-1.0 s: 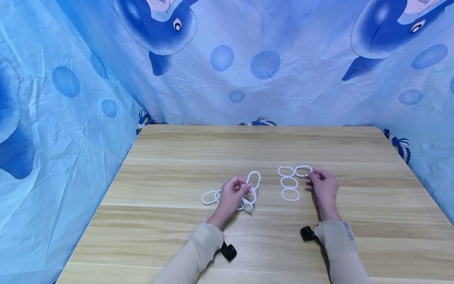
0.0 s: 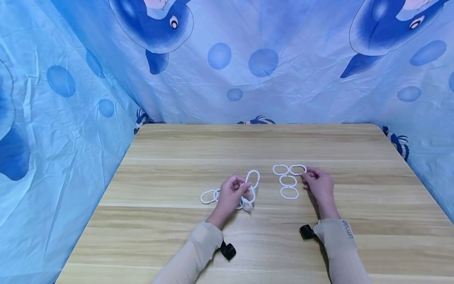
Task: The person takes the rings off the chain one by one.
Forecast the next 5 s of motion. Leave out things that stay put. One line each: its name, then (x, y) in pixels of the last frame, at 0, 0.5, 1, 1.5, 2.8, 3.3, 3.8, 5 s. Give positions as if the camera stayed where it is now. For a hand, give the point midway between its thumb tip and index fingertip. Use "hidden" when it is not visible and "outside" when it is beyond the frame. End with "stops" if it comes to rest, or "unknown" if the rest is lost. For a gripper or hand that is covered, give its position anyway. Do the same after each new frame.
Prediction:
left hand: (246, 186) (246, 186) (246, 186) (246, 186) (247, 187) (251, 191) (251, 190) (257, 193)
right hand: (302, 172) (300, 173) (301, 171) (301, 168) (266, 178) (263, 181) stops

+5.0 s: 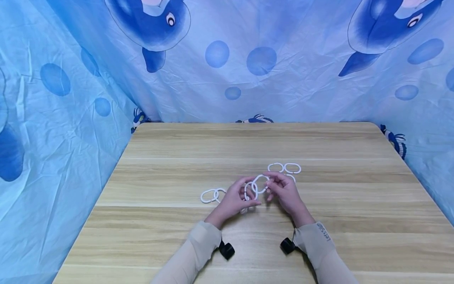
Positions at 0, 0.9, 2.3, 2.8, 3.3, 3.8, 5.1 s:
chain of white plastic rings: (240, 192) (241, 188) (241, 185) (242, 184) (242, 185) (243, 186) (248, 184)
white plastic ring: (250, 191) (253, 184) (251, 179) stops
left hand: (255, 192) (250, 184) (246, 181) stops

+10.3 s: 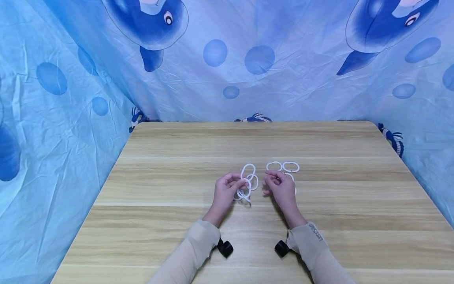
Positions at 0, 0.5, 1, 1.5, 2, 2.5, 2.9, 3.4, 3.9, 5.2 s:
white plastic ring: (248, 172) (249, 173) (249, 173) (252, 176) (252, 176) (256, 176) (257, 177) (259, 177) stops
left hand: (242, 181) (242, 181) (242, 181) (242, 181) (242, 180) (246, 183) (250, 185) (252, 186) (251, 185) (247, 182)
right hand: (262, 176) (260, 176) (253, 181) (256, 176) (254, 179) (257, 178) (259, 177) stops

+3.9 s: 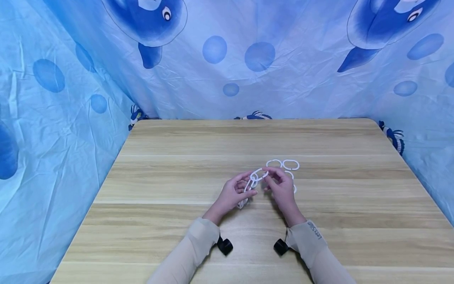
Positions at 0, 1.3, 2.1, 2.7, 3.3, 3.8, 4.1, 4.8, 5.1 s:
left hand: (251, 183) (247, 180) (242, 177) (240, 177) (239, 176) (237, 176) (238, 176) (239, 178) (240, 179)

